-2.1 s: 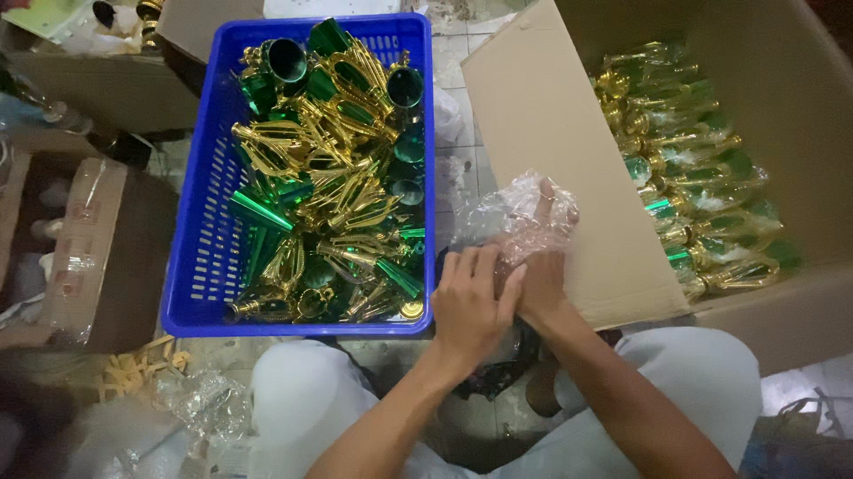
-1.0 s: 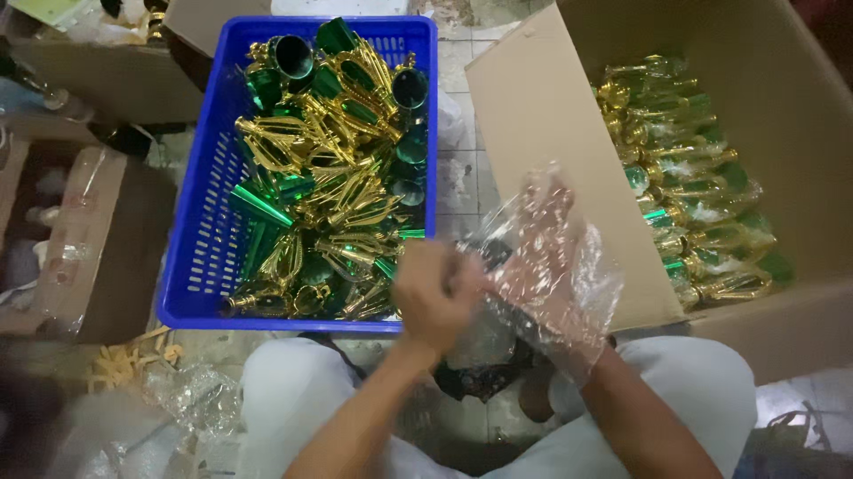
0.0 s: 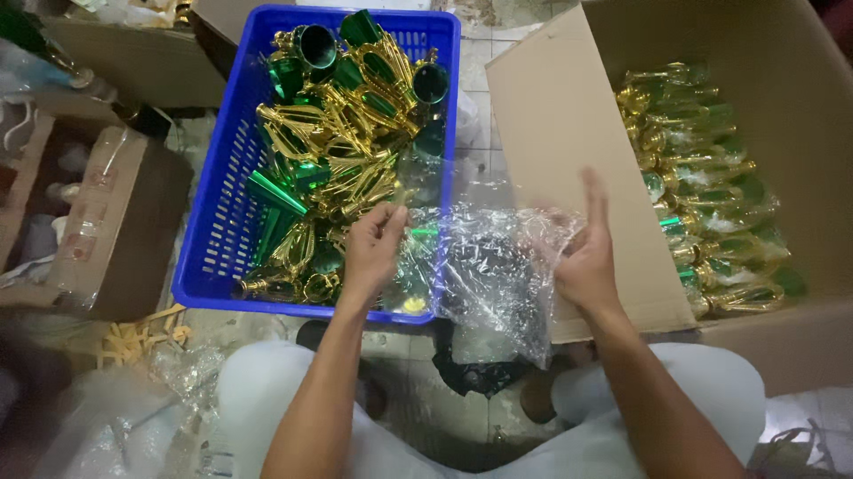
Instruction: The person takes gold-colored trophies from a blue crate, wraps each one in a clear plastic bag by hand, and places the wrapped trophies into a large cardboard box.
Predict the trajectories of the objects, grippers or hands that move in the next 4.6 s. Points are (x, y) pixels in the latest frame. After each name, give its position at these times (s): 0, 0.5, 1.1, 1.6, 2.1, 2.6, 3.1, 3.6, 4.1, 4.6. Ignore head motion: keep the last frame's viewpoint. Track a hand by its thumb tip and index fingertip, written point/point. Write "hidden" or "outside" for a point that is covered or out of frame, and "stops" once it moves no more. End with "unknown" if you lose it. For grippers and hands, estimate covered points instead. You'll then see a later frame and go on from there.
clear plastic bag: (482, 273) (449, 261) (398, 286) (153, 171) (175, 171) (111, 165) (186, 161) (216, 133) (163, 140) (167, 152)
gold trophy frame: (365, 188) (365, 188) (365, 188) (365, 188) (370, 185) (373, 192) (358, 189) (242, 174) (213, 177) (232, 191)
left hand: (402, 211)/(410, 226) (481, 302)/(461, 272) (396, 291)/(397, 302) (113, 221)/(108, 211) (134, 203)/(123, 218) (120, 210)/(119, 197) (219, 189)/(214, 171) (205, 171)/(217, 170) (163, 170)/(178, 178) (161, 180)/(200, 191)
right hand: (527, 247)/(595, 165) (502, 253)/(511, 276) (426, 271)/(450, 290) (425, 269)/(432, 277) (380, 195)/(396, 155) (396, 202)/(397, 170) (377, 192)/(369, 181) (276, 136)/(271, 105) (437, 169)/(432, 156) (410, 72)/(412, 64)

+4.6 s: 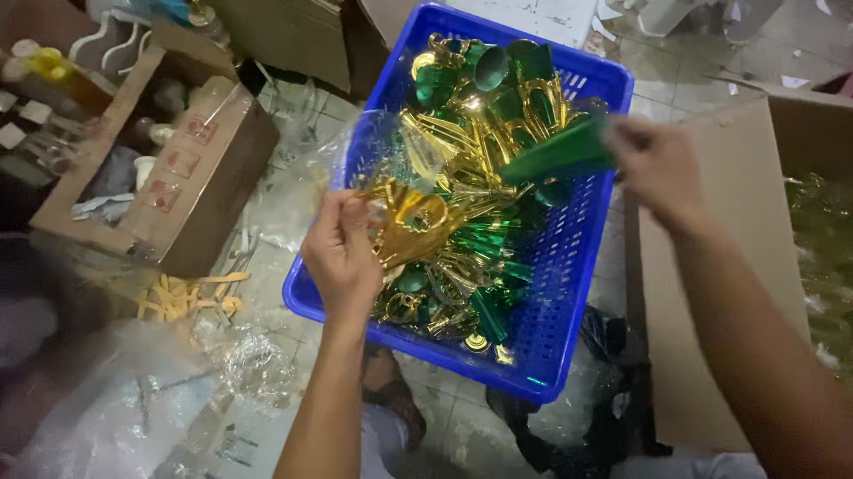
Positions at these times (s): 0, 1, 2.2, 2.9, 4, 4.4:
clear plastic bag: (360, 166) (353, 192) hidden hidden hidden hidden
gold trophy frame: (411, 224) (426, 250) (246, 234) (254, 237) (258, 240) (273, 233)
green trophy cup insert: (560, 153) (451, 202) (227, 174) (244, 173) (252, 172) (271, 168)
left hand: (352, 200)/(371, 212) (370, 226)/(385, 233) (178, 231)/(185, 270) (194, 230)/(200, 244) (199, 221)/(211, 239) (207, 218)/(226, 239)
right hand: (602, 133)/(600, 121) (441, 213)/(444, 153) (508, 277)/(518, 277) (510, 278)/(518, 273) (478, 222)/(479, 197) (470, 249)/(474, 239)

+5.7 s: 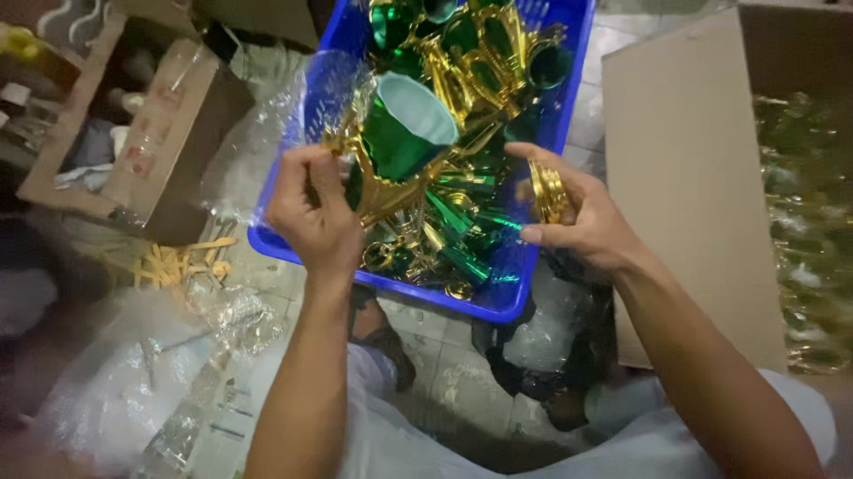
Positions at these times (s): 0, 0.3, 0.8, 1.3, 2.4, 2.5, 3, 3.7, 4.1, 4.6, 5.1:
clear plastic bag: (287, 133) (326, 141) (302, 148) (274, 151) (252, 159) (252, 155) (363, 171) (483, 186) (504, 188) (488, 183) (519, 168)
gold trophy frame: (386, 186) (416, 199) (400, 199) (383, 194) (358, 199) (363, 197) (464, 222) (564, 237) (578, 236) (584, 230) (726, 182)
green trophy cup insert: (404, 126) (431, 144) (416, 138) (398, 136) (371, 140) (376, 138) (514, 184) (605, 197) (611, 189) (620, 184) (847, 186)
round gold trophy lid: (548, 192) (529, 197) (504, 202) (497, 210) (468, 215) (471, 216) (573, 165) (639, 179) (644, 169) (660, 159) outside
left hand: (319, 150)/(339, 166) (347, 167)/(363, 179) (331, 162)/(348, 174) (309, 160)/(332, 170) (279, 165)/(308, 181) (287, 162)/(310, 179) (443, 174)/(446, 192) (535, 171)/(539, 198) (543, 171)/(548, 192) (545, 174)/(549, 193) (510, 170)/(511, 164)
right hand: (523, 242)/(523, 153) (507, 238)/(515, 155) (483, 243)/(490, 174) (486, 244)/(478, 191) (467, 184)/(460, 175) (447, 222)/(475, 189) (551, 237)/(565, 108) (583, 226)/(638, 139) (592, 209)/(647, 140) (583, 224)/(676, 138) (784, 207)/outside

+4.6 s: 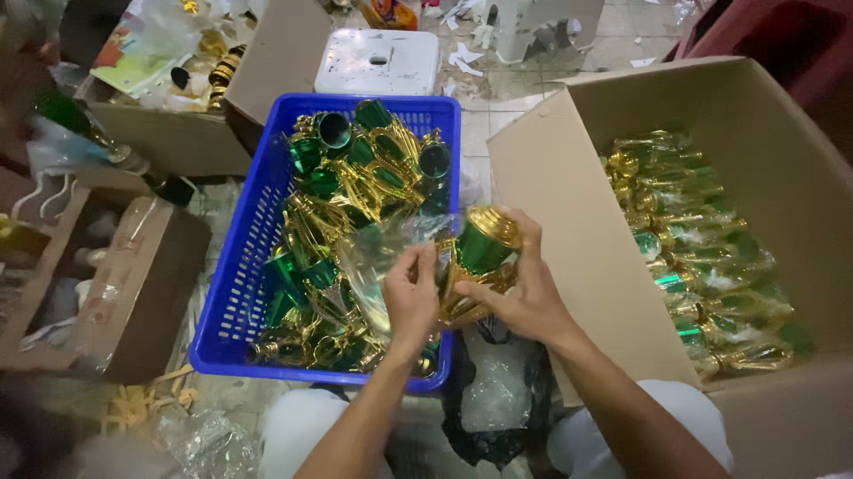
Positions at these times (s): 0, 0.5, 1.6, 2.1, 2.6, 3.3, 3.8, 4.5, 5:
clear plastic bag: (386, 266) (413, 248) (447, 265) (454, 250) (464, 262) (444, 273) (404, 302) (415, 282) (432, 298)
gold trophy frame: (467, 290) (535, 234) (440, 279) (437, 270) (436, 276) (424, 279) (392, 318) (409, 303) (420, 307)
green trophy cup insert: (484, 246) (609, 222) (463, 266) (463, 262) (457, 271) hidden hidden hidden hidden
round gold trophy lid: (493, 225) (662, 210) (484, 257) (502, 260) (481, 262) (441, 262) (377, 258) (404, 257) (419, 261)
left hand: (430, 250)/(442, 263) (408, 250)/(403, 246) (502, 306)/(504, 300) (493, 292)/(472, 263) (520, 314)/(517, 314) (486, 296)/(488, 299) (362, 247)/(367, 247) (355, 291)/(362, 275) (412, 275)/(395, 242)
right hand: (453, 287)/(499, 206) (584, 243)/(676, 208) (498, 263)/(494, 257) (490, 279)/(521, 251) (471, 285)/(499, 258) (487, 273)/(483, 280) (439, 344)/(451, 340) (472, 251)/(474, 255) (443, 284)/(455, 291)

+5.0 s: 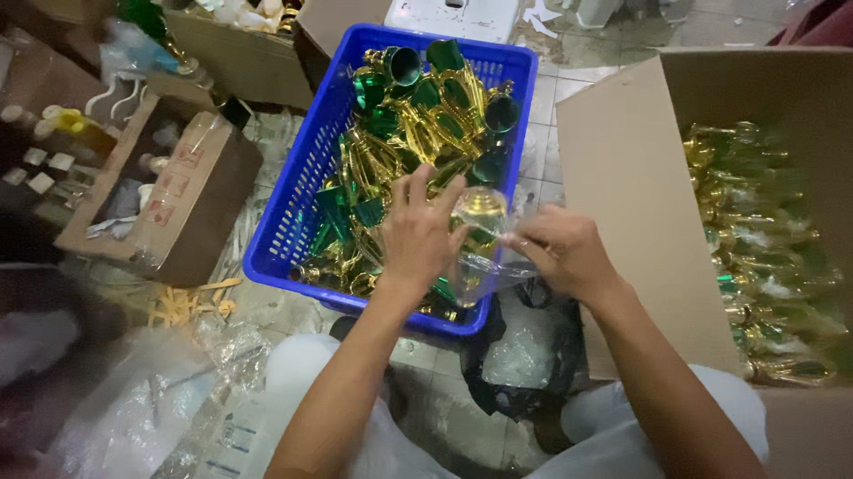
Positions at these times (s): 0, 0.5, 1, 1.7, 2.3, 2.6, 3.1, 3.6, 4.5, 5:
clear plastic bag: (486, 246) (492, 251) (487, 242) (489, 262) (534, 247) (559, 277) (533, 271) (543, 262) (548, 331) (517, 328)
gold trophy frame: (473, 253) (472, 257) hidden hidden (526, 273) (555, 304) (525, 294) (534, 285) (548, 361) (504, 350)
green trophy cup insert: hidden hidden hidden hidden (522, 244) (552, 260) (535, 255) (542, 255) (558, 326) (532, 319)
round gold trophy lid: (480, 208) (476, 214) (470, 234) (490, 227) (517, 211) (553, 235) (538, 231) (550, 219) hidden hidden
left hand: (468, 221)/(458, 185) (476, 208)/(481, 204) (498, 246)/(513, 236) (492, 213)/(500, 204) (458, 248)/(477, 228) (484, 259)/(509, 257) (488, 235)/(472, 243) (490, 214)/(471, 226) (525, 262)/(533, 257) (521, 252)/(531, 245)
right hand: (503, 233)/(512, 242) (528, 228)/(541, 226) (483, 278)/(500, 277) (505, 241)/(518, 236) (629, 226)/(623, 211) (654, 253)/(654, 243) (640, 287)/(604, 267) (598, 261)/(622, 281) (572, 283)/(589, 326) (574, 284)/(581, 330)

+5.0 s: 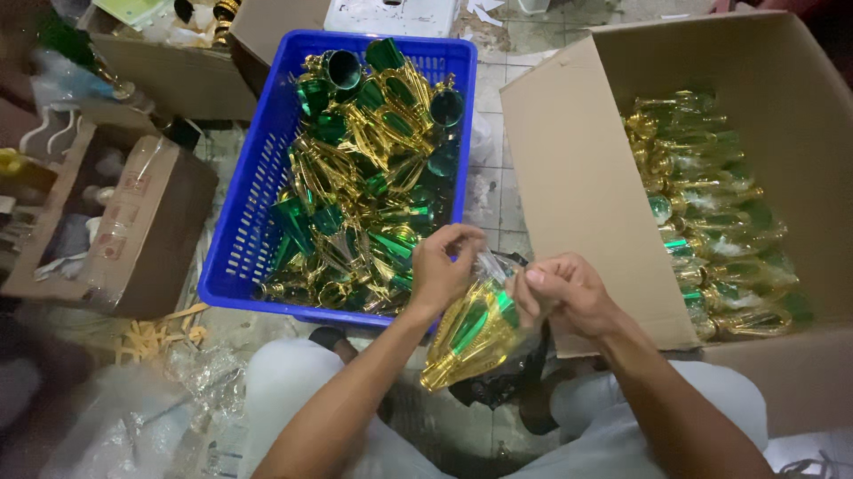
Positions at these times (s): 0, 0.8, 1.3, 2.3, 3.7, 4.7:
clear plastic bag: (477, 319) (487, 300) (499, 284) (497, 300) (494, 267) (497, 288)
gold trophy frame: (467, 343) (476, 326) (494, 307) (492, 326) (500, 301) (497, 318)
left hand: (477, 244)/(486, 237) (497, 277)/(493, 265) (486, 253)/(485, 236) (487, 271)/(505, 267) (482, 265)/(479, 265) (490, 259)/(491, 261)
right hand: (522, 271)/(534, 314) (486, 294)/(479, 259) (498, 264)/(488, 253) (502, 262)/(495, 256) (491, 257)/(485, 249) (497, 270)/(503, 252)

